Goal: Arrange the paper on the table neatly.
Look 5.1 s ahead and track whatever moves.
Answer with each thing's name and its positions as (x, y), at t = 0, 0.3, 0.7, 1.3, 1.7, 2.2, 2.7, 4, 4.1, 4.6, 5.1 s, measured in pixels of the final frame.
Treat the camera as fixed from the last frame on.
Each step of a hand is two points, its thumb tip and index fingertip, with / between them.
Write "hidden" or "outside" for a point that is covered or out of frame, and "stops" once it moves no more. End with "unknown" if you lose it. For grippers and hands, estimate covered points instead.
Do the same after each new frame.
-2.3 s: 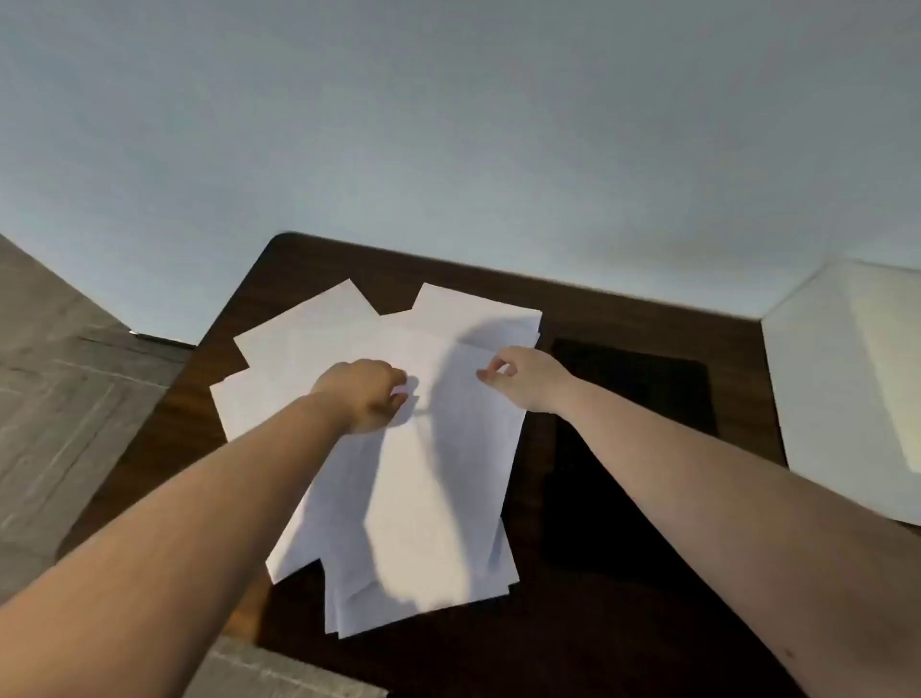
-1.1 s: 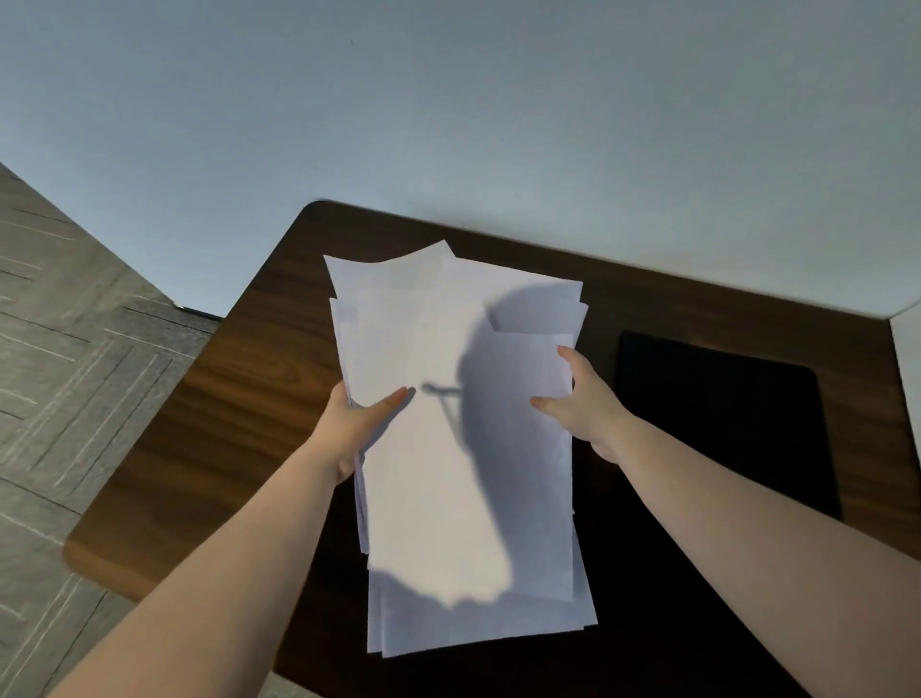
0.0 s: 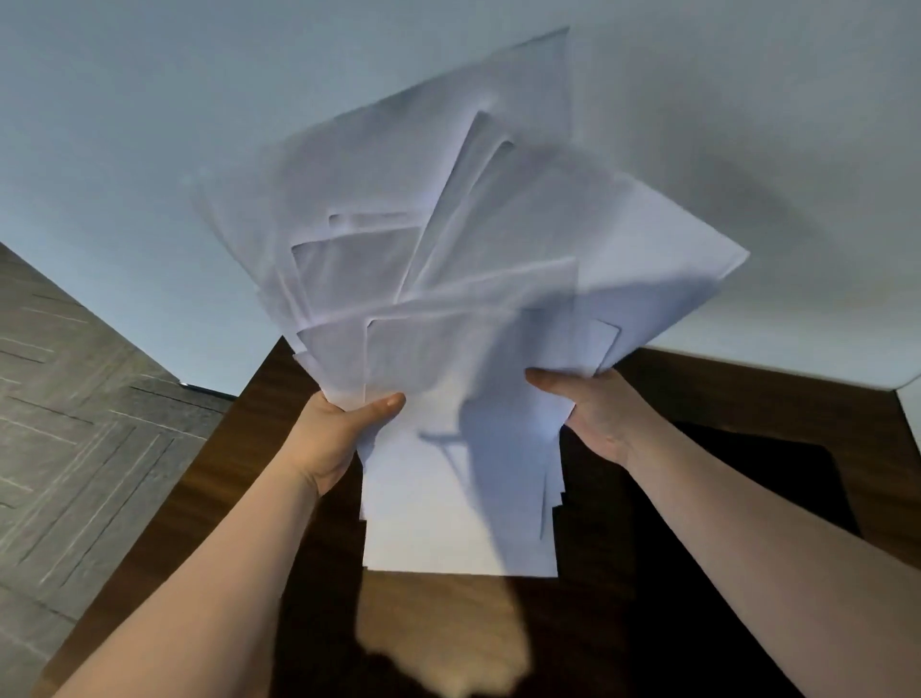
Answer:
stack of white paper sheets: (463, 353) (459, 219) (463, 328) (452, 261) (468, 344) (431, 257) (445, 280) (464, 334) (462, 327) (464, 307) (468, 317)
left hand: (407, 404)/(401, 372) (395, 304)/(377, 280) (416, 333)/(399, 315) (372, 291)/(366, 272) (427, 360)/(414, 340) (372, 296)/(377, 288) (387, 313)/(394, 293) (424, 343)/(414, 314) (408, 301)/(403, 296) (340, 208)/(330, 212) (339, 207)/(366, 241)
right hand: (528, 376)/(521, 346) (524, 277)/(528, 250) (517, 318)/(523, 299) (520, 315)/(525, 298) (520, 360)/(526, 333) (532, 395)/(532, 364) (557, 396)/(547, 399) (519, 331)/(530, 300) (521, 323)/(534, 291) (517, 320)/(530, 288) (507, 316)/(521, 286)

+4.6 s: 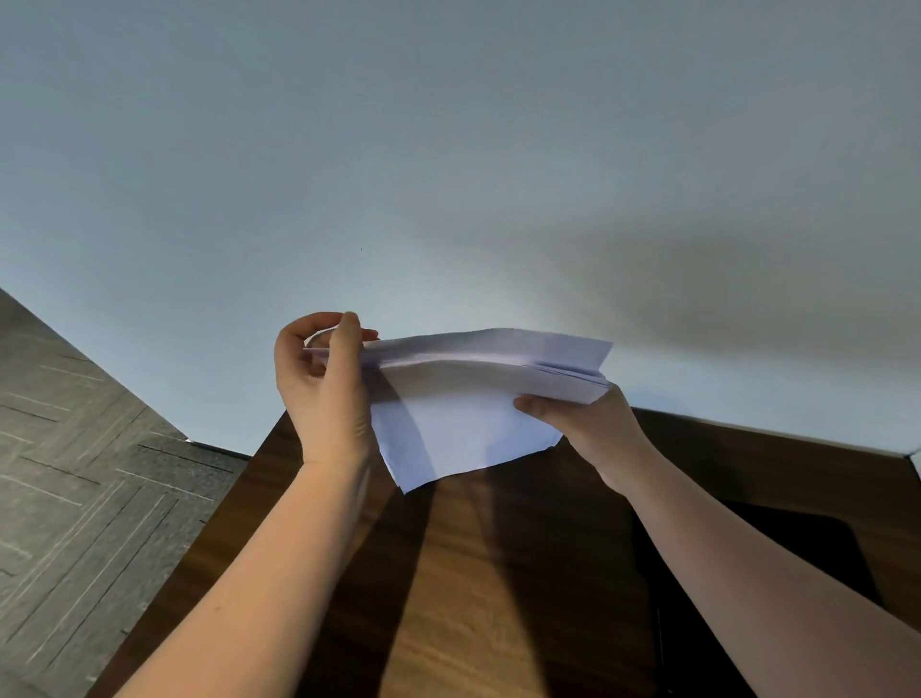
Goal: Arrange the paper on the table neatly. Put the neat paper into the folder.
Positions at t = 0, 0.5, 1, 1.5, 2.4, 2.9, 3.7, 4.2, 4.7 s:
stack of white paper sheets: (463, 403) (467, 412) (466, 410) (472, 409) (499, 442) (531, 442) (537, 437) (759, 573) (838, 650)
black clip folder: (763, 607) (763, 607) (763, 607) (763, 607) (763, 607) (763, 607) (763, 607) (763, 607) outside
left hand: (347, 314)/(338, 318) (346, 312)/(371, 338) (379, 353)/(379, 384) (363, 331)/(388, 360) (452, 434)/(444, 422) (485, 432)/(478, 425) (498, 454)/(488, 435) (629, 494)/(625, 524) (679, 595)/(642, 583)
right hand: (516, 404)/(528, 372) (506, 402)/(519, 371) (516, 371)/(540, 327) (550, 311)/(539, 317) (538, 428)/(539, 403) (573, 448)/(576, 429) (590, 438)/(607, 425) (808, 552)/(808, 537) (915, 637)/outside

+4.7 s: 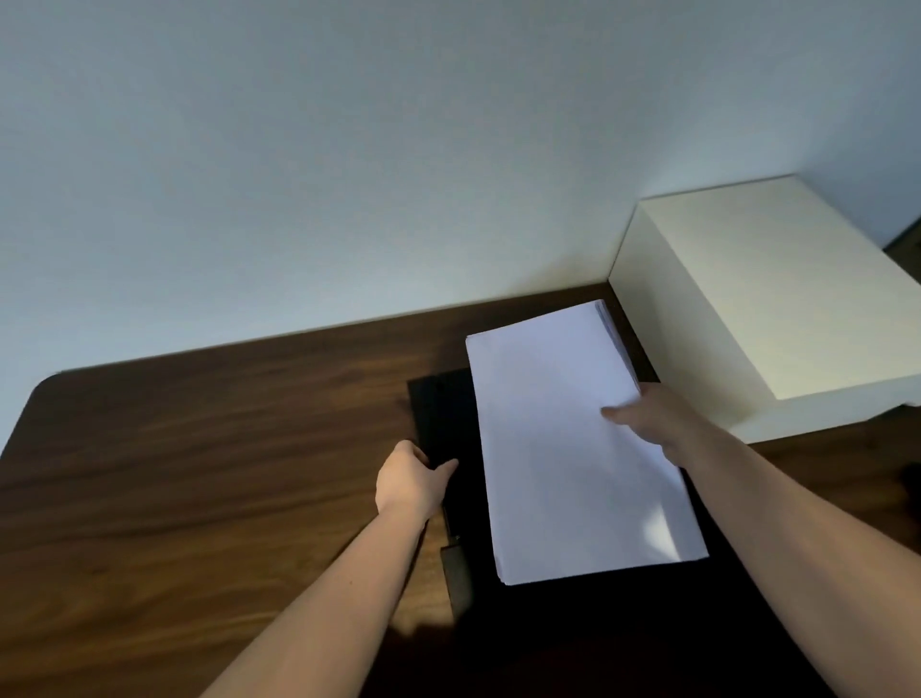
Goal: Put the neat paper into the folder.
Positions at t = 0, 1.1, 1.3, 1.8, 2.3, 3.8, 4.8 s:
stack of white paper sheets: (568, 443) (508, 426) (507, 429) (505, 428) (518, 428) (452, 433) (424, 437)
black clip folder: (540, 496) (305, 483) (308, 479) (314, 468) (303, 465) (288, 461) (278, 460)
left hand: (454, 458)/(425, 463) (371, 447)/(334, 425) (402, 444)/(340, 414) (403, 437)/(345, 400) (395, 464)/(365, 399) (350, 415)/(306, 423) (314, 415)/(311, 438)
right hand: (603, 410)/(619, 400) (528, 397)/(538, 388) (522, 397)/(535, 385) (524, 393)/(535, 382) (542, 400)/(547, 393) (470, 396)/(481, 386) (447, 399)/(452, 388)

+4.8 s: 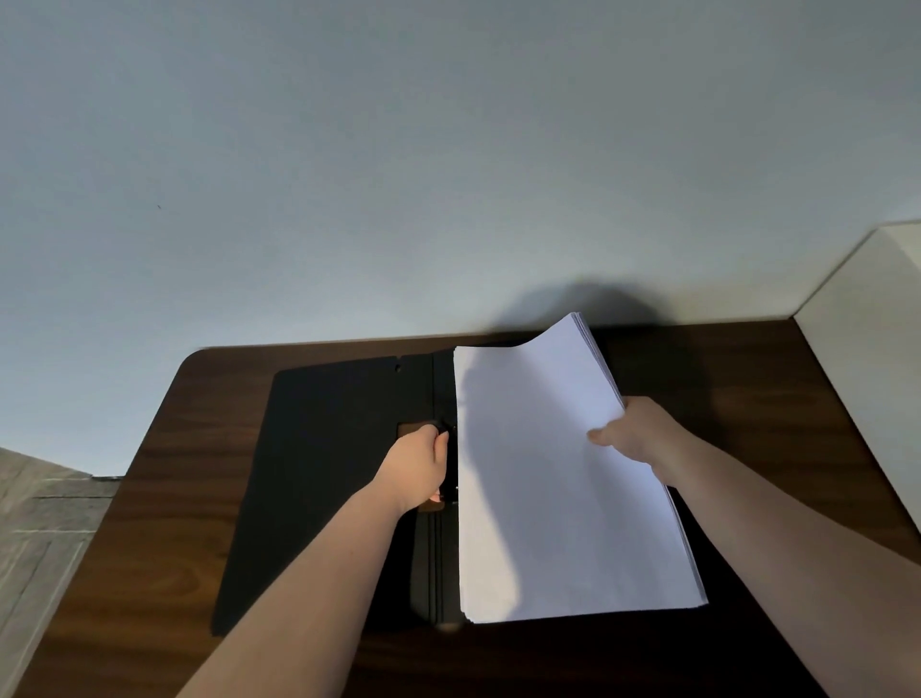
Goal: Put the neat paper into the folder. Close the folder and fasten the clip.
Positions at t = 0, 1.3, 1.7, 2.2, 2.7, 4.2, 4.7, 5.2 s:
stack of white paper sheets: (558, 475) (544, 468) (543, 459) (537, 463) (546, 464) (559, 462) (559, 462) hidden
black clip folder: (429, 489) (421, 495) (418, 492) (419, 492) (425, 493) (429, 486) (456, 471) (575, 474)
left hand: (443, 431)/(439, 457) (442, 441)/(471, 435) (440, 436)/(464, 443) (441, 436)/(462, 446) (470, 441)/(462, 437) (280, 418)/(242, 431) (460, 293)/(426, 323) (515, 410)/(490, 403)
right hand: (592, 436)/(594, 423) (570, 424)/(574, 409) (571, 421)/(577, 404) (563, 421)/(568, 407) (570, 419)/(588, 396) (611, 414)/(608, 384) (627, 383)/(622, 366) (675, 407)/(665, 390)

